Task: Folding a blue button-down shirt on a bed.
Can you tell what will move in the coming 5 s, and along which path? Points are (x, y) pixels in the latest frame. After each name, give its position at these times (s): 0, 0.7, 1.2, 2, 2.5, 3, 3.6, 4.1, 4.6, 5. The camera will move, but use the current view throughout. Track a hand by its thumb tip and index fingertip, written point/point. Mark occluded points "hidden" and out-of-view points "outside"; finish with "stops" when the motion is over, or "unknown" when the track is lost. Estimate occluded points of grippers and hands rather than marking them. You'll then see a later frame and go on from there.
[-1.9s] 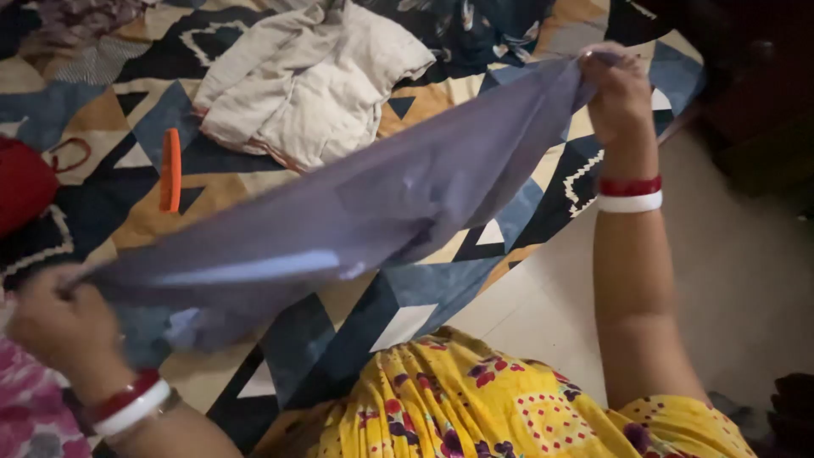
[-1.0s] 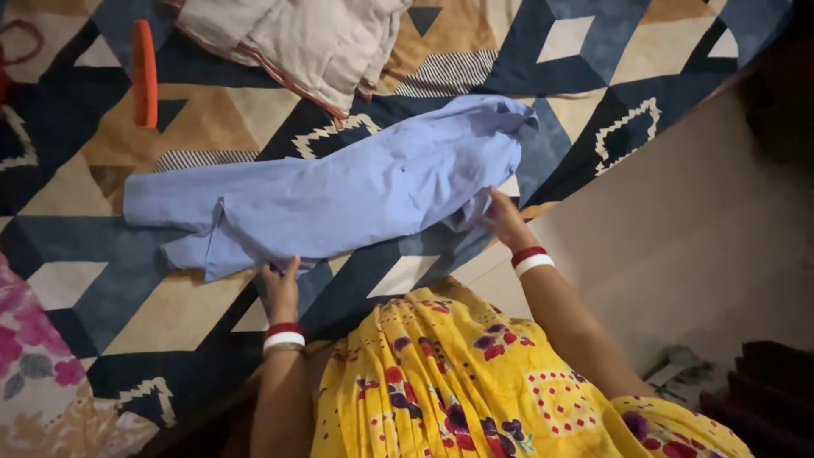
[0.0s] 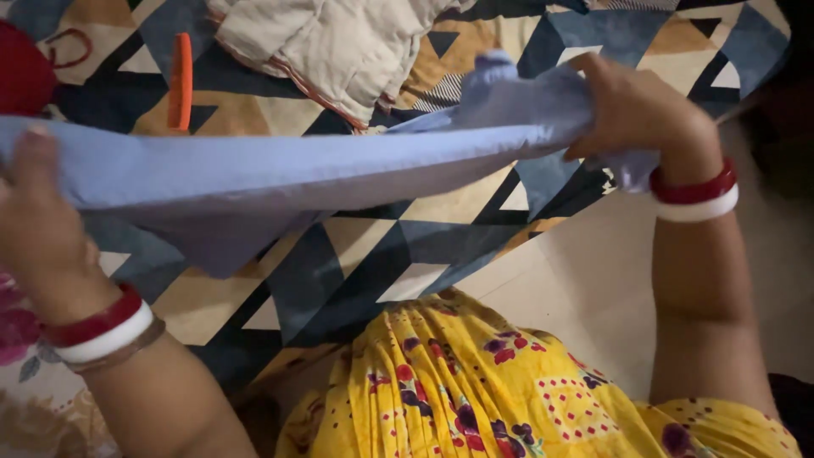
blue button-down shirt: (324, 172) (321, 138) (237, 108) (305, 195) (313, 187) (317, 185) (311, 186) (294, 198) (312, 195) (314, 193)
left hand: (43, 133)/(50, 137) (142, 188)/(132, 176) unknown
right hand: (573, 156)/(569, 67) (546, 50)/(551, 15) (652, 2)/outside (544, 192)/(546, 188) (428, 159)/(405, 136) (488, 112)/(509, 108) (491, 103)/(504, 96) (366, 28)/outside (387, 39)/(385, 23) (425, 29)/(414, 21)

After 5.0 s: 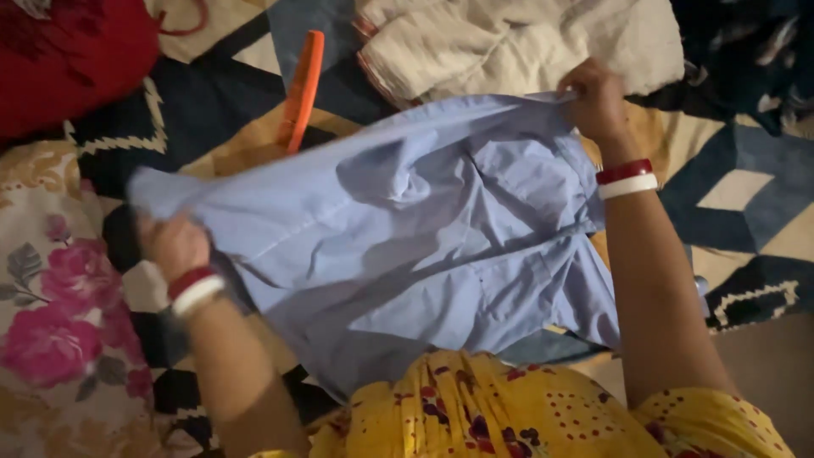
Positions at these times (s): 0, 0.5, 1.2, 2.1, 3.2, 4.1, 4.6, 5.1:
blue button-down shirt: (413, 235) (451, 251) (441, 270) (474, 295) (480, 284) stops
left hand: (184, 218)/(183, 203) (294, 326)/(289, 309) (350, 295)/(345, 294) (382, 353)/(382, 346) (420, 374)/(420, 369) (445, 384)/(442, 387) (443, 381)/(445, 380) (443, 379)/(438, 374)
right hand: (565, 103)/(557, 94) (580, 234)/(575, 204) (465, 373)/(453, 355) (563, 397)/(556, 402) (488, 372)/(494, 367) (456, 391)/(457, 383) (456, 389)/(452, 390) (450, 390)/(453, 385)

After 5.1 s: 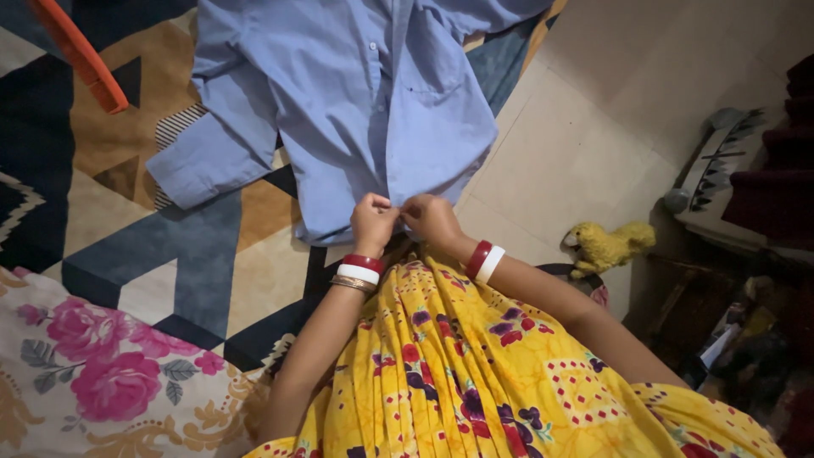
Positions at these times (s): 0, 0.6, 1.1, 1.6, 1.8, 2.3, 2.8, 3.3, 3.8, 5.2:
blue button-down shirt: (375, 92) (367, 92) (369, 63) (375, 57) (376, 67) (384, 69) (391, 74) (401, 76) (410, 81) (409, 89)
left hand: (396, 207)/(390, 206) (395, 219)/(387, 208) (342, 12)/(341, 3) outside outside outside outside (407, 16)/(409, 15) (410, 21)/(410, 19) (412, 37)/(395, 19)
right hand: (404, 215)/(405, 208) (412, 210)/(412, 214) outside outside (428, 1)/(434, 6) (422, 11)/(423, 14) (419, 7)/(430, 24) (420, 26)/(436, 47) (422, 31)/(424, 46) (422, 49)/(424, 42)

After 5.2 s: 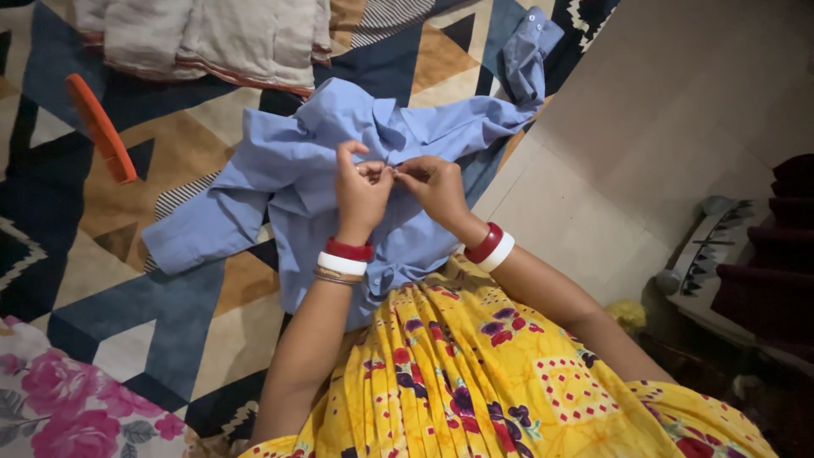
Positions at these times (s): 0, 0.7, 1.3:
blue button-down shirt: (388, 210) (365, 191) (348, 185)
left hand: (390, 167)/(373, 154) (386, 221)/(378, 213) (303, 274)/(276, 266)
right hand: (400, 175)/(402, 169) (426, 185)/(428, 180) (356, 117)/(354, 112)

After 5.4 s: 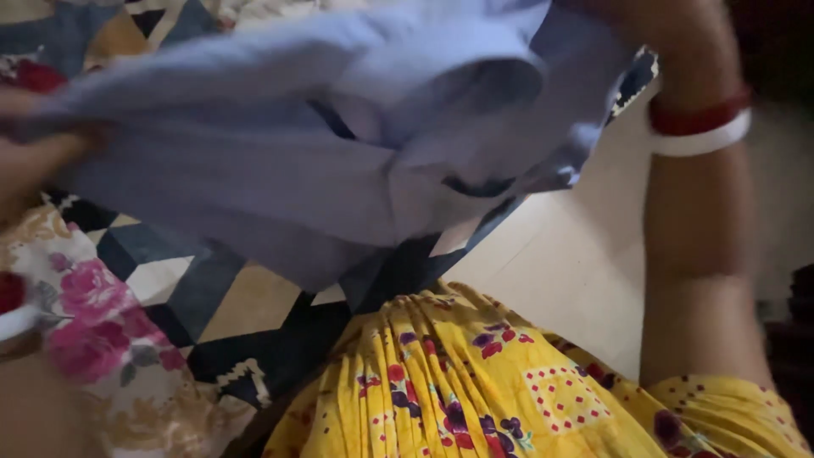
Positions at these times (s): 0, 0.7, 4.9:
blue button-down shirt: (362, 140) (378, 212) (340, 58)
left hand: (92, 144)/(92, 143) (310, 208)/(299, 178) (509, 182)/(502, 166)
right hand: (583, 2)/(573, 5) (508, 161)/(513, 156) unknown

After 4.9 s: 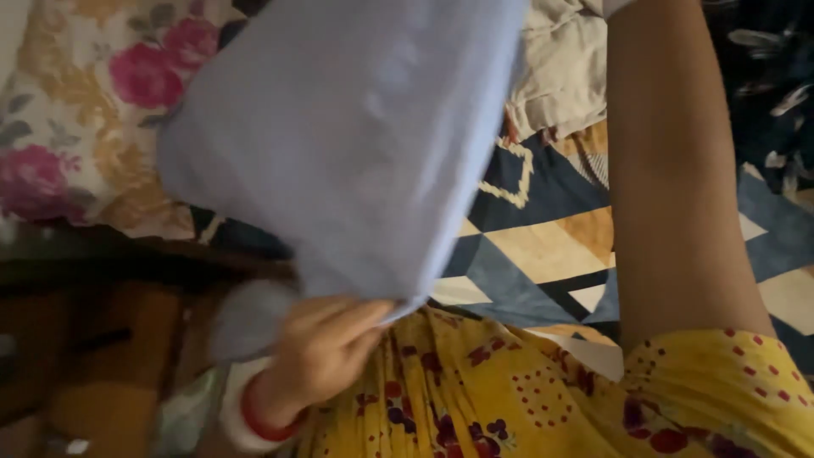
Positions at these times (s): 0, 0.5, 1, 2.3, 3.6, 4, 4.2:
blue button-down shirt: (350, 140) (405, 171) (342, 173) (309, 166) (306, 173) (303, 152) (292, 150)
left hand: (384, 321)/(388, 306) (548, 327)/(553, 319) (360, 278)/(360, 279) (175, 235)/(178, 236) (152, 109)/(138, 111) (210, 24)/outside outside

